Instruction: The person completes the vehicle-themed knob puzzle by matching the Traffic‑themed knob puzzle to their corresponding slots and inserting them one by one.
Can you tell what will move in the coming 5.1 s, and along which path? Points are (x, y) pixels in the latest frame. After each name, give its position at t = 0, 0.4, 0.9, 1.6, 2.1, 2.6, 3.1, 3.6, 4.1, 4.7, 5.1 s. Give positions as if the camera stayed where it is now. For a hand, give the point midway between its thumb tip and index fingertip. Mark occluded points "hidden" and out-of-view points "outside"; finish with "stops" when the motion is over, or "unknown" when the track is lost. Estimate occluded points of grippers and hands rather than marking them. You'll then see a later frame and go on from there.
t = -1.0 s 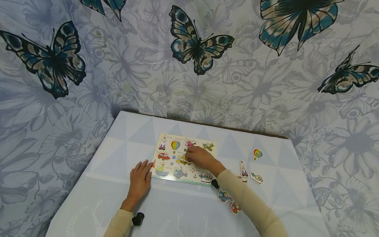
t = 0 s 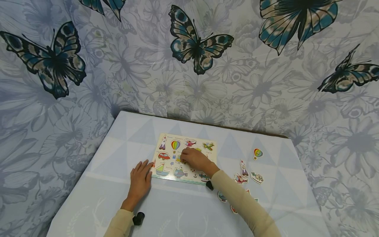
rocket puzzle piece: (244, 169) (244, 169) (244, 169) (244, 169) (244, 169) (244, 169) (244, 169) (244, 169) (244, 169) (242, 166) (239, 161)
right hand: (181, 162) (181, 162) (188, 159) (212, 158) (224, 157) (236, 161) (242, 167) (246, 170) (244, 171) (242, 168) (238, 162)

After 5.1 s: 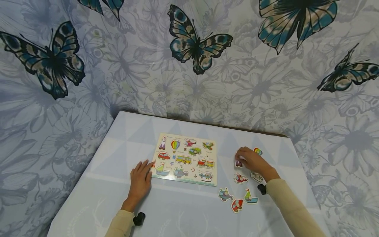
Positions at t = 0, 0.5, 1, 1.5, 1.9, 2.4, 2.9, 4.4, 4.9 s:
rocket puzzle piece: (239, 161) (228, 155) (214, 153) (200, 151) (188, 150) (171, 146) (164, 144) stops
right hand: (238, 162) (227, 156) (214, 153) (199, 152) (186, 151) (170, 148) (162, 145) stops

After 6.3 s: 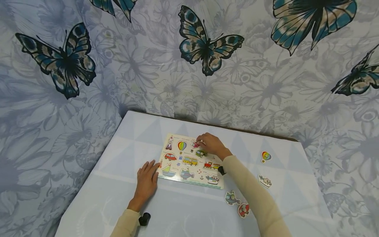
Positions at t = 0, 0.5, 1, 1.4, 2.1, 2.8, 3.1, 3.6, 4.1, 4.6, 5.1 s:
hot-air balloon puzzle piece: (266, 156) (266, 156) (266, 156) (266, 156) (266, 156) (267, 156) (267, 156) (267, 156) (265, 154) (255, 150) (246, 147)
right hand: (197, 144) (211, 148) (233, 151) (245, 153) (265, 155) (267, 158) (266, 158) (266, 158) (265, 156) (255, 151) (246, 149)

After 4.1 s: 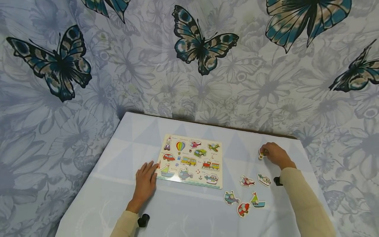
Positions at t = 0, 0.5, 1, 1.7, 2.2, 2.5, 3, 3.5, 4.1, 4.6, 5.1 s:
hot-air balloon puzzle piece: (263, 153) (253, 149) (244, 146) (228, 144) (217, 144) (210, 145) (198, 145) (189, 147) (182, 147) stops
right hand: (264, 155) (254, 151) (244, 148) (228, 146) (217, 146) (209, 147) (196, 147) (188, 149) (180, 147) (178, 149) (177, 148)

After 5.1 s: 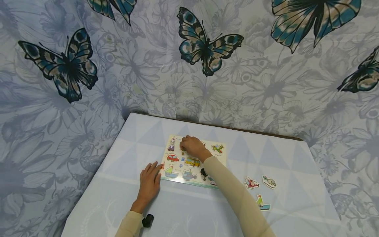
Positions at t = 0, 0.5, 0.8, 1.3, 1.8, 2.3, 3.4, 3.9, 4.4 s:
right hand: (181, 149) (182, 150) (181, 150) (187, 147) (196, 146) (208, 151) (231, 171) (241, 182) (248, 189)

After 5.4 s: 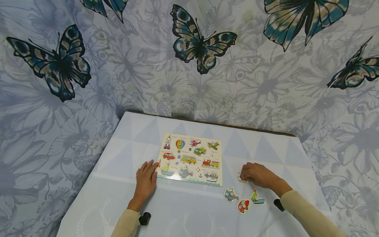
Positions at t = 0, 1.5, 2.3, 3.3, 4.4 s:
pink helicopter puzzle piece: (244, 176) (220, 152) (206, 144) (195, 143) (194, 143)
right hand: (245, 181) (219, 156) (205, 148) (193, 145) (193, 145)

